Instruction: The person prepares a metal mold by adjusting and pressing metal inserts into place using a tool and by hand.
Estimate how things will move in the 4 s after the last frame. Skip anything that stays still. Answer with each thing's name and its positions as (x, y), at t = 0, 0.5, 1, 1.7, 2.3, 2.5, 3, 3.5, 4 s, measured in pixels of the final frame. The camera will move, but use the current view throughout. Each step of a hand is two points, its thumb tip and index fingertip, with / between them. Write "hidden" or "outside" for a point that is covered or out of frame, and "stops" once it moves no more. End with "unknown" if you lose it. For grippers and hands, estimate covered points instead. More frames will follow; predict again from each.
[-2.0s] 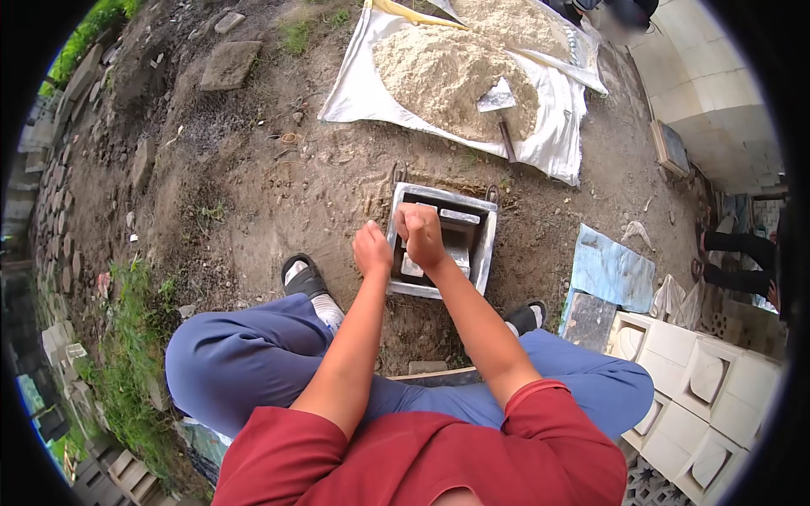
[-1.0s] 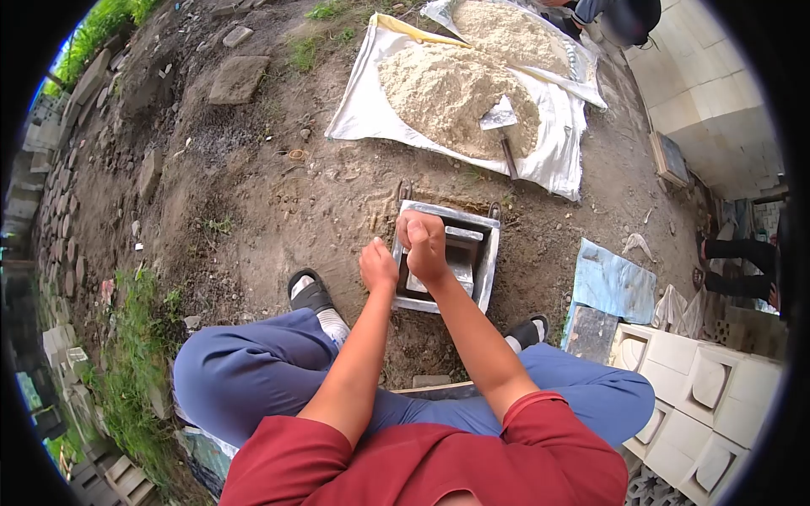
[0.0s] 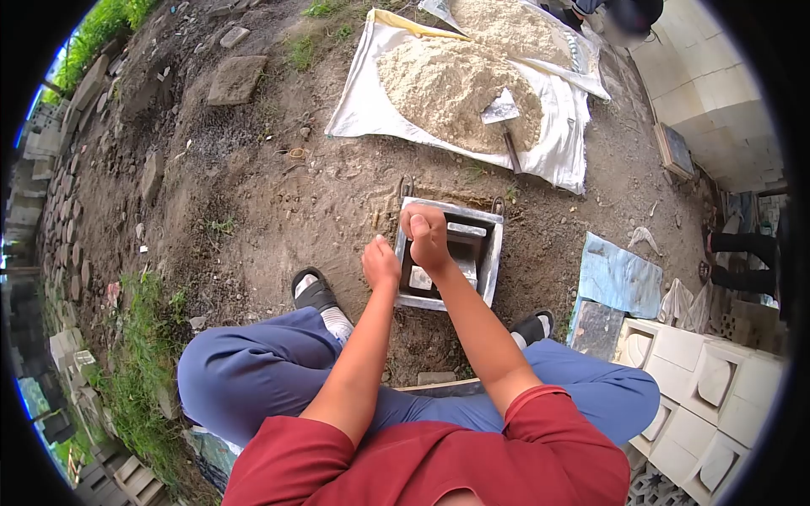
metal tamping tool with rod handle: (413, 240) (417, 236) (414, 232) (418, 223) (418, 239) (417, 244) (415, 244) (407, 244) (417, 228)
right hand: (413, 214)/(417, 235) (423, 202)/(422, 226) (414, 201)/(420, 222) (420, 179)/(424, 206) (419, 202)/(422, 226) (423, 209)/(422, 232) (435, 211)/(433, 235) (418, 208)/(421, 234) (436, 191)/(433, 217)

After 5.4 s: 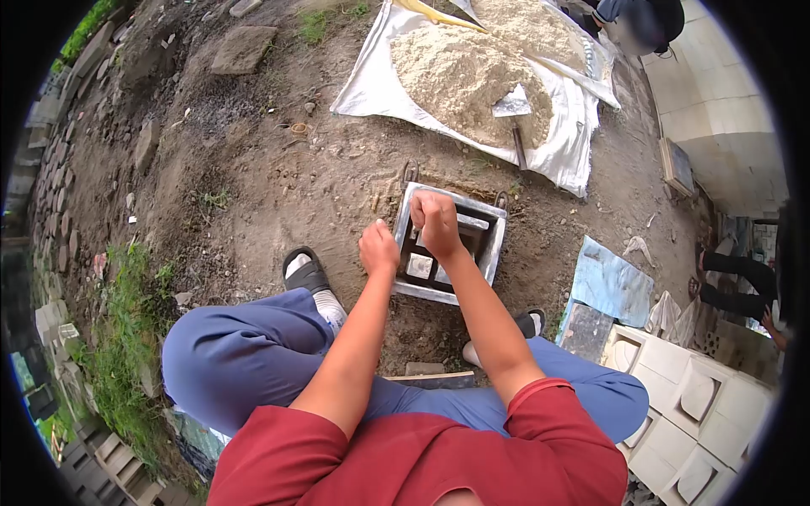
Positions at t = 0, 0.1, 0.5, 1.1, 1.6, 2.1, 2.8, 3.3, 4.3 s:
metal tamping tool with rod handle: (416, 234) (416, 235) (414, 248) (413, 263) (412, 265) (415, 259) (413, 267) (411, 272) (424, 233)
right hand: (425, 198)/(425, 222) (426, 200)/(426, 223) (425, 220)/(426, 243) (437, 235)/(432, 260) (419, 243)/(419, 260) (429, 229)/(426, 252) (415, 266)/(417, 285) (427, 237)/(426, 262) (472, 236)/(473, 250)

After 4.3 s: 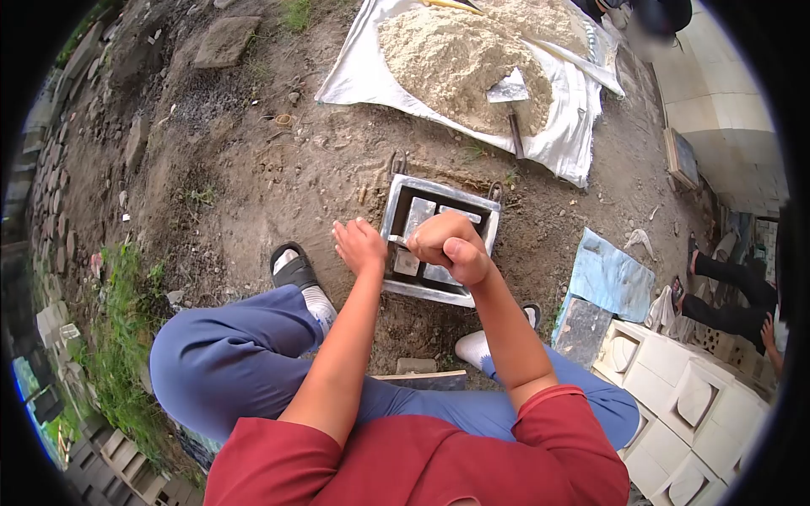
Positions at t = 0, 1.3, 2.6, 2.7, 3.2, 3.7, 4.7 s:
right hand: (450, 246)/(456, 256) (431, 251)/(432, 263) (427, 258)/(430, 268) (427, 261)/(429, 268) (420, 243)/(423, 256) (421, 247)/(422, 265) (422, 267)/(424, 275)

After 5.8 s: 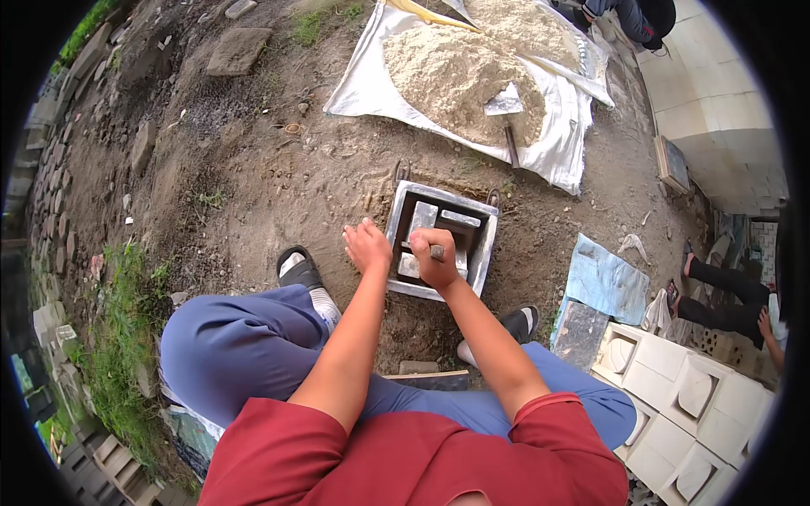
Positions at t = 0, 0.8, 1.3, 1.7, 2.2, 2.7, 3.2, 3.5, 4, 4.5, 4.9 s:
metal tamping tool with rod handle: (428, 250) (426, 247) (463, 245) (441, 253) (434, 250) (430, 259) (431, 256) (425, 254) (434, 252) (423, 252) (420, 261)
right hand: (411, 235)/(420, 251) (412, 231)/(419, 246) (440, 228)/(453, 250) (422, 237)/(420, 250) (418, 234)/(427, 252) (415, 247)/(424, 260) (417, 248)/(419, 258) (410, 246)/(416, 255) (418, 240)/(420, 252) (410, 238)/(416, 251) (405, 247)/(414, 259)

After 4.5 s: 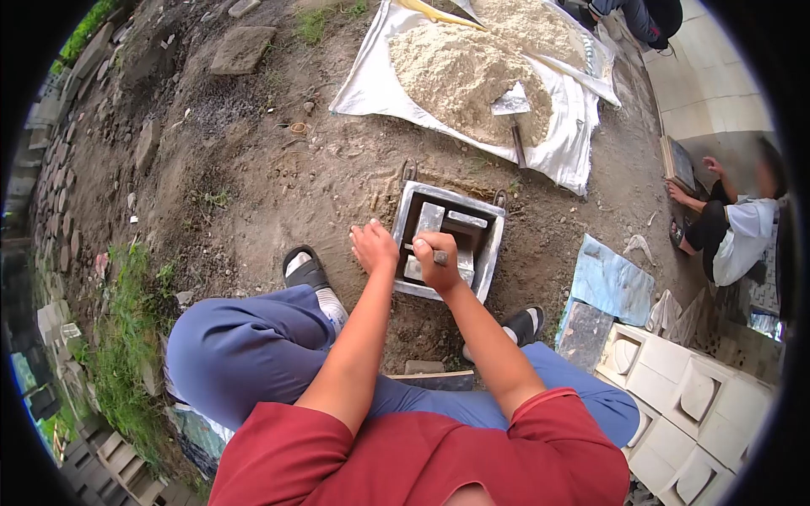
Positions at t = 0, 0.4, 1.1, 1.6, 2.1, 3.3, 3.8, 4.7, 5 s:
metal tamping tool with rod handle: (430, 254) (428, 263) (441, 251) (437, 249) (434, 242) (431, 251) (434, 250) (433, 248) (466, 237)
right hand: (417, 240)/(423, 253) (413, 250)/(421, 261) (426, 236)/(433, 251) (421, 235)/(427, 250) (420, 230)/(427, 247) (418, 235)/(424, 251) (421, 234)/(428, 250) (420, 233)/(428, 248) (470, 213)/(478, 242)

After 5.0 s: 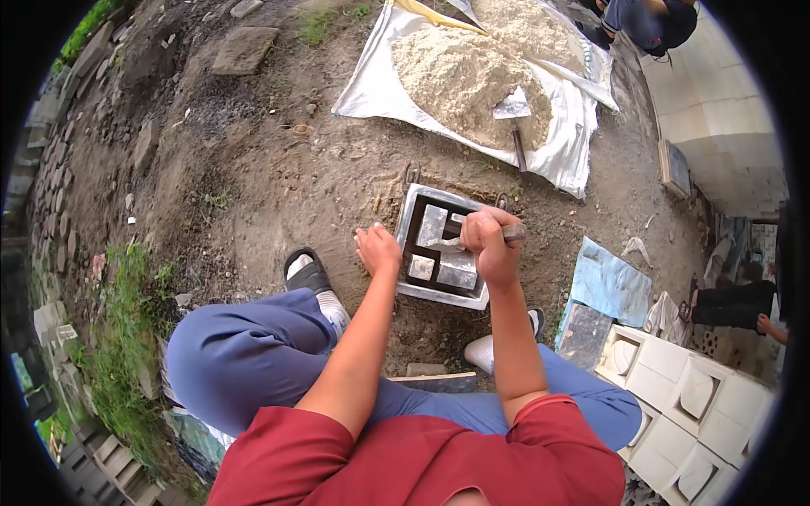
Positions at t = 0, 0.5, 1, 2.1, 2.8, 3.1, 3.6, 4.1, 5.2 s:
metal tamping tool with rod handle: (475, 238) (489, 224) (510, 216) (444, 220) (434, 233) (445, 225) (430, 259) (428, 273) (472, 253)
right hand: (479, 214)/(486, 243) (513, 213)/(502, 238) (536, 183)/(527, 222) (430, 195)/(431, 222) (419, 211)/(419, 228) (434, 200)/(431, 225) (417, 236)/(419, 261) (413, 257)/(416, 278) (467, 223)/(466, 256)

